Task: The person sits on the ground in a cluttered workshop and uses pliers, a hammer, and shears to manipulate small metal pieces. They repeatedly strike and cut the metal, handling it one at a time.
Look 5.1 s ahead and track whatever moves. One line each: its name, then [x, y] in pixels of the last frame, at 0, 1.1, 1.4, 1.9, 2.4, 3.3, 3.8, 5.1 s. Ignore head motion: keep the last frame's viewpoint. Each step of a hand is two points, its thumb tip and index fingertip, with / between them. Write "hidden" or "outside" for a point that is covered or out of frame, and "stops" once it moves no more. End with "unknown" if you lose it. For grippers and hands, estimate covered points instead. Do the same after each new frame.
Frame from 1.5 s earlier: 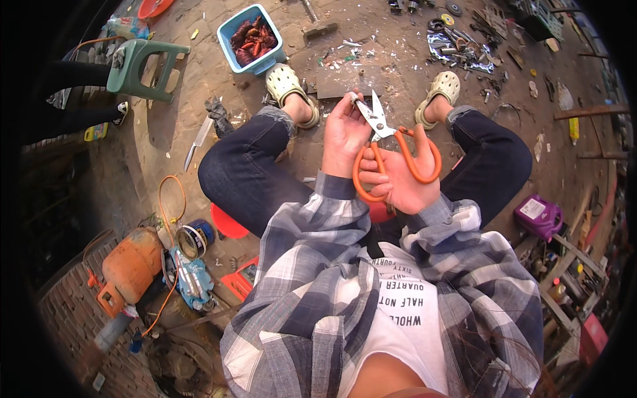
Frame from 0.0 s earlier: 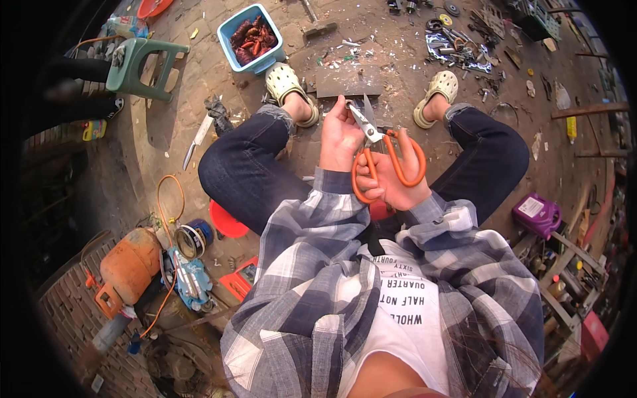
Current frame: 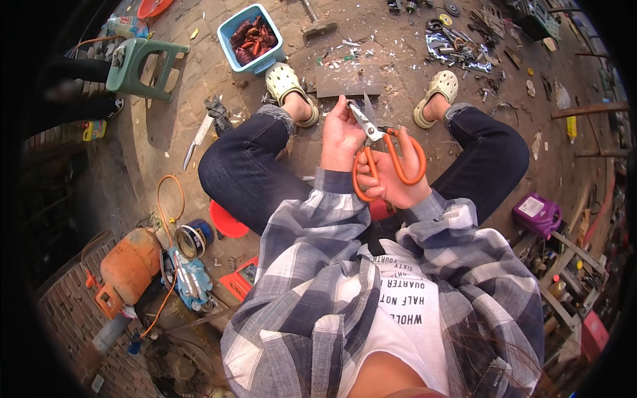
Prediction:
orange-handled shears: [380, 143] [378, 135] [381, 136] [382, 136] [383, 137] [380, 143] [377, 145] [395, 158]
small cylindrical metal piece: [350, 103] [348, 97] [347, 94] [347, 96] [348, 95] [347, 99] [345, 100] [337, 99]
left hand: [339, 96]/[348, 100] [336, 92]/[345, 94] [338, 94]/[344, 88] [339, 95]/[346, 85] [339, 95]/[348, 86] [338, 96]/[345, 92] [336, 97]/[343, 94] [323, 95]/[336, 94]
right hand: [407, 127]/[362, 162] [401, 112]/[358, 154] [408, 114]/[362, 154] [410, 114]/[366, 152] [412, 115]/[362, 149] [399, 125]/[366, 165] [389, 133]/[366, 171] [430, 145]/[379, 192]

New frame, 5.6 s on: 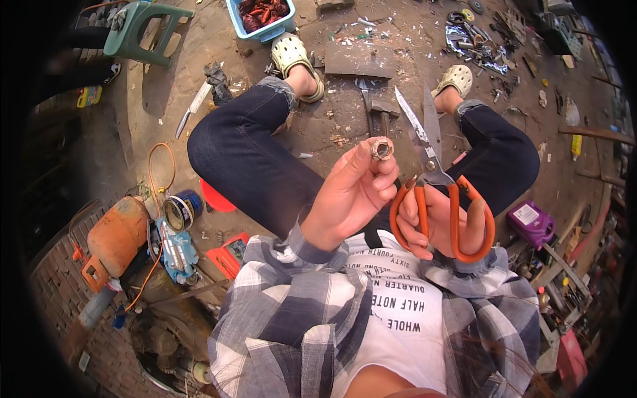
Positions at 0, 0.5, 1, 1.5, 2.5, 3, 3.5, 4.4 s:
orange-handled shears: [434, 181] [427, 184] [427, 183] [424, 179] [416, 168] [403, 179] [408, 179] [405, 170]
small cylindrical metal piece: [382, 149] [378, 163] [377, 165] [381, 160] [368, 133] [351, 124] [352, 127] [337, 108]
left hand: [353, 138]/[385, 147] [354, 147]/[393, 161] [354, 148]/[393, 164] [356, 147]/[387, 158] [340, 123]/[365, 143] [328, 118]/[349, 133] [334, 124]/[343, 133] [343, 116]/[331, 104]
right hand: [493, 187]/[412, 220] [489, 201]/[402, 223] [485, 203]/[402, 223] [476, 192]/[404, 220] [430, 182]/[398, 191] [396, 216]/[413, 183] [407, 204]/[428, 191] [396, 190]/[406, 190]

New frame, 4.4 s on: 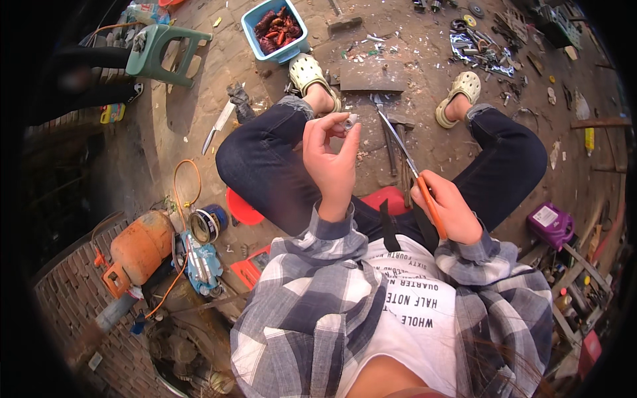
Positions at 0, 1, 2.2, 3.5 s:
orange-handled shears: [415, 173] [432, 117] [408, 108] [408, 108]
small cylindrical metal piece: [350, 120] [363, 100] [351, 95] [373, 89]
heavy steel-headed hammer: [402, 149] [402, 149] [426, 101] [415, 104]
left hand: [356, 127]/[344, 116] [358, 104]/[360, 97] [354, 88]/[355, 93] [377, 91]/[371, 86]
right hand: [409, 193]/[419, 194] [427, 132]/[438, 126] [415, 111]/[417, 120] [410, 120]/[411, 134]

